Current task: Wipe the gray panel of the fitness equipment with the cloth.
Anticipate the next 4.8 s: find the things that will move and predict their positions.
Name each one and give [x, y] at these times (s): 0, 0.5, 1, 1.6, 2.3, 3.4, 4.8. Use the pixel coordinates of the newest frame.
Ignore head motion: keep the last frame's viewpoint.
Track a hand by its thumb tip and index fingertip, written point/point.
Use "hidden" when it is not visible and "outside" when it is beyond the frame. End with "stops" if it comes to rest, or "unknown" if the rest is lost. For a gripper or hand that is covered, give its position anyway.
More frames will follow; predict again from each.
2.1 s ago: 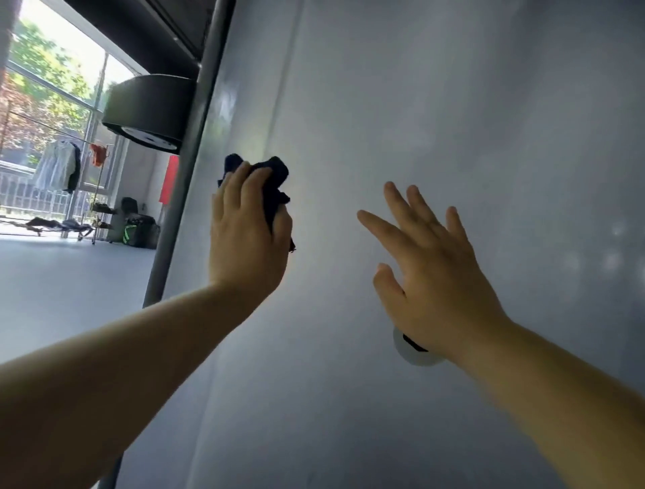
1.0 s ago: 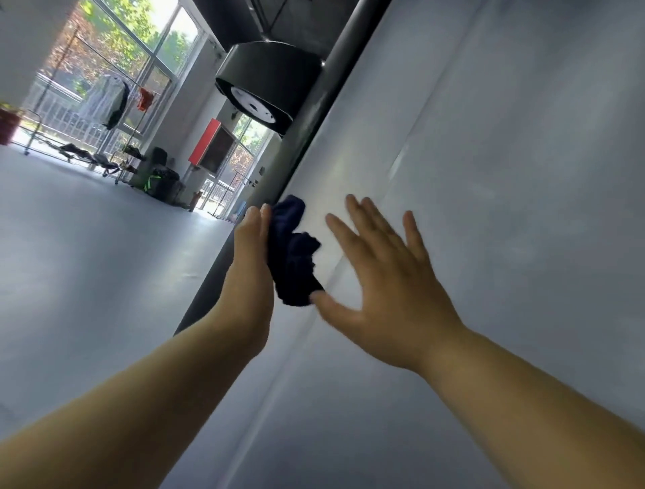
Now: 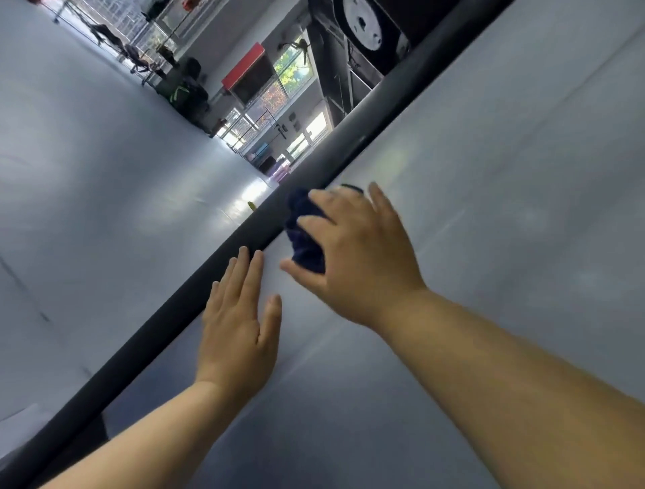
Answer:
dark blue cloth: [317, 227] [353, 255] [534, 252] [472, 347] [622, 419] outside outside
left hand: [276, 293]/[257, 247] [291, 296]/[267, 247] [354, 333]/[342, 273] [390, 352]/[384, 285] [433, 450]/[456, 381] [623, 444]/outside outside
right hand: [291, 254]/[310, 224] [339, 285]/[337, 259] [528, 256]/[517, 222] [479, 372]/[464, 332] [601, 435]/[613, 391] outside outside

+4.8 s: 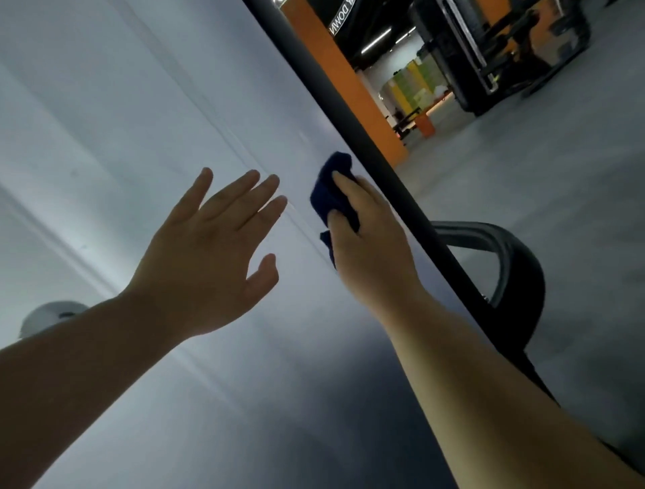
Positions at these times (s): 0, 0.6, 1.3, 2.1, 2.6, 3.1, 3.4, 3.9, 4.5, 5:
dark blue cloth: [338, 202] [410, 300] [224, 390] [108, 456] outside outside outside outside outside outside
left hand: [270, 251]/[272, 197] [238, 317]/[245, 256] [155, 472]/[105, 416] outside outside outside outside outside outside outside
right hand: [335, 209]/[334, 168] [408, 303]/[421, 272] [246, 409]/[206, 380] [129, 436]/[88, 445] outside outside outside outside outside outside

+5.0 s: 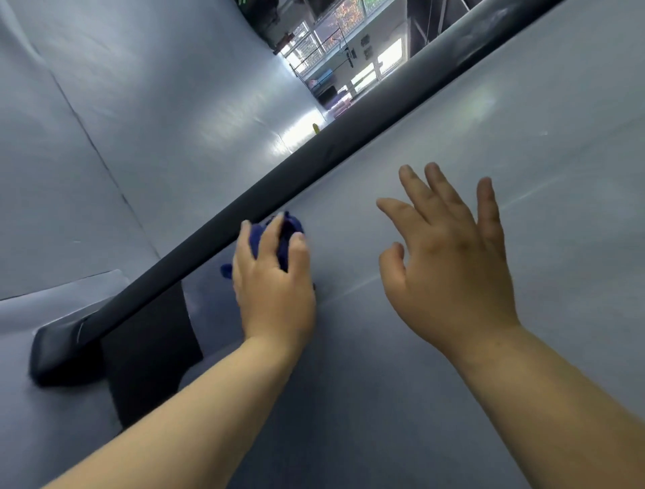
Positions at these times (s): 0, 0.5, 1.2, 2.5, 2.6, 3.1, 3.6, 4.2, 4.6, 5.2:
dark blue cloth: [270, 247] [367, 270] [414, 381] [498, 451] [524, 430] [586, 476] outside outside outside outside
left hand: [298, 233]/[280, 209] [391, 279]/[392, 230] [405, 404]/[434, 417] [480, 469]/[516, 478] [494, 454]/[543, 466] outside outside outside outside outside
right hand: [398, 244]/[385, 200] [432, 295]/[418, 236] [470, 471]/[514, 423] outside outside outside outside outside outside outside

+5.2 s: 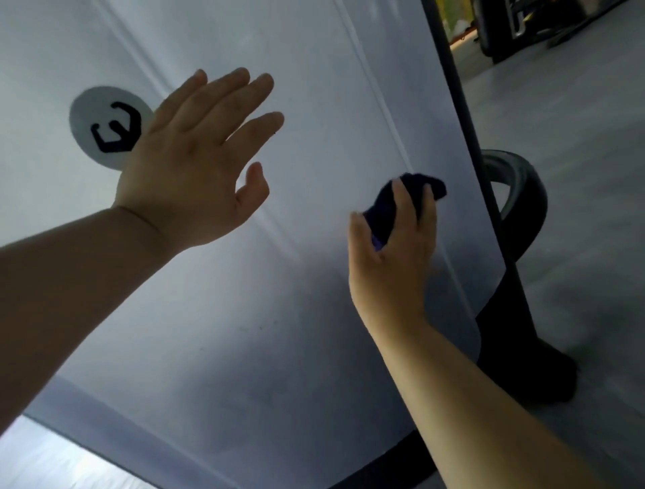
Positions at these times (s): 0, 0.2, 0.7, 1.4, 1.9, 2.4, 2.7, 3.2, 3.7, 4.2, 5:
dark blue cloth: [402, 211] [432, 241] [457, 235] [474, 227] [490, 217] [491, 230] [390, 96] [326, 116] [214, 264] [137, 357] [130, 437]
left hand: [256, 150]/[266, 106] [258, 152]/[268, 108] [366, 138]/[375, 100] [393, 131]/[396, 105] [396, 131]/[395, 112] [386, 145]/[393, 124] [281, 93]/[285, 34] [198, 234]/[173, 161] [186, 412]/[115, 399] [186, 471]/[151, 460] [156, 435]/[94, 450]
right hand: [358, 218]/[393, 180] [412, 240]/[424, 221] [443, 239]/[467, 206] [465, 222]/[480, 204] [480, 212]/[482, 196] [487, 227]/[497, 211] [367, 123]/[378, 63] [298, 159]/[308, 78] [240, 299]/[185, 256] [174, 379]/[115, 367] [96, 404]/[71, 425]

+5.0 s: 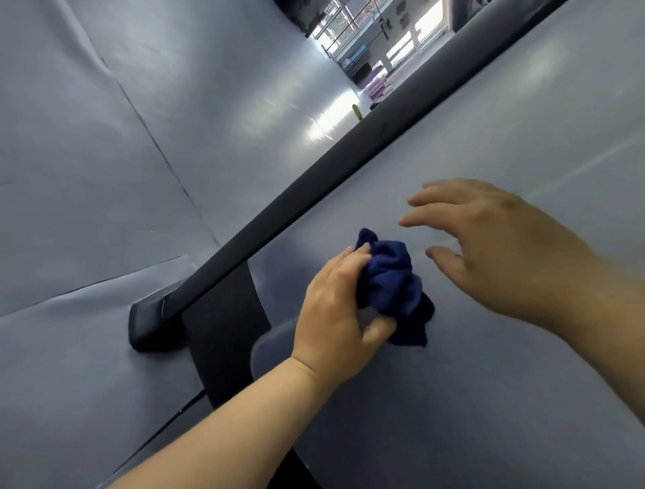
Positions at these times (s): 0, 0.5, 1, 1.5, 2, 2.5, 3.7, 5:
dark blue cloth: [391, 286] [314, 280] [278, 285] [262, 267] [252, 290] [254, 288] [271, 310] [313, 379]
left hand: [390, 311]/[374, 247] [340, 297]/[317, 245] [295, 282]/[283, 258] [271, 264]/[267, 245] [262, 289]/[253, 268] [274, 288]/[258, 265] [288, 337]/[280, 289] [301, 385]/[321, 410]
right hand: [430, 254]/[399, 222] [421, 246]/[409, 232] [398, 257]/[387, 232] [386, 251]/[379, 229] [361, 268]/[354, 243] [358, 275]/[350, 242] [360, 338]/[347, 295] [367, 412]/[384, 371]

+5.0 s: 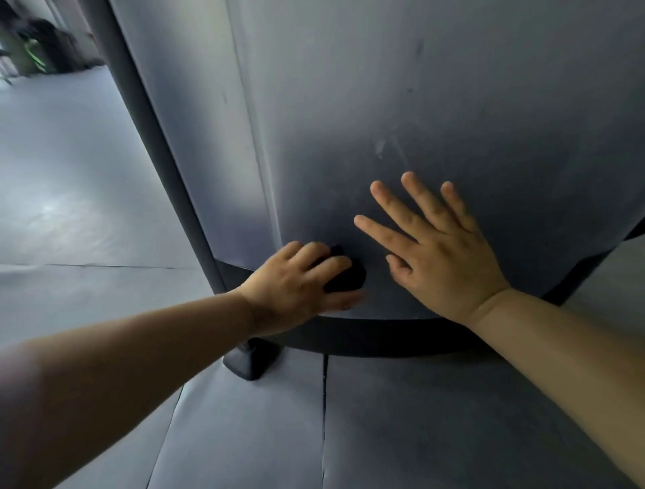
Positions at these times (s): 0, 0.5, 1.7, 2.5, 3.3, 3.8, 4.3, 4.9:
dark blue cloth: [335, 270] [314, 284] [365, 278] [378, 314] [385, 302] [423, 299] [447, 300] [457, 303]
left hand: [333, 283]/[362, 281] [313, 283]/[333, 283] [362, 275]/[380, 276] [380, 321]/[383, 328] [374, 307]/[393, 312] [414, 308]/[430, 308] [445, 308]/[456, 305] [446, 314]/[466, 311]
right hand: [394, 244]/[362, 205] [398, 248]/[363, 206] [452, 257]/[410, 230] [480, 273]/[444, 244] [484, 277]/[454, 249] [536, 276]/[498, 238] [559, 276]/[539, 236] [575, 285]/[555, 248]

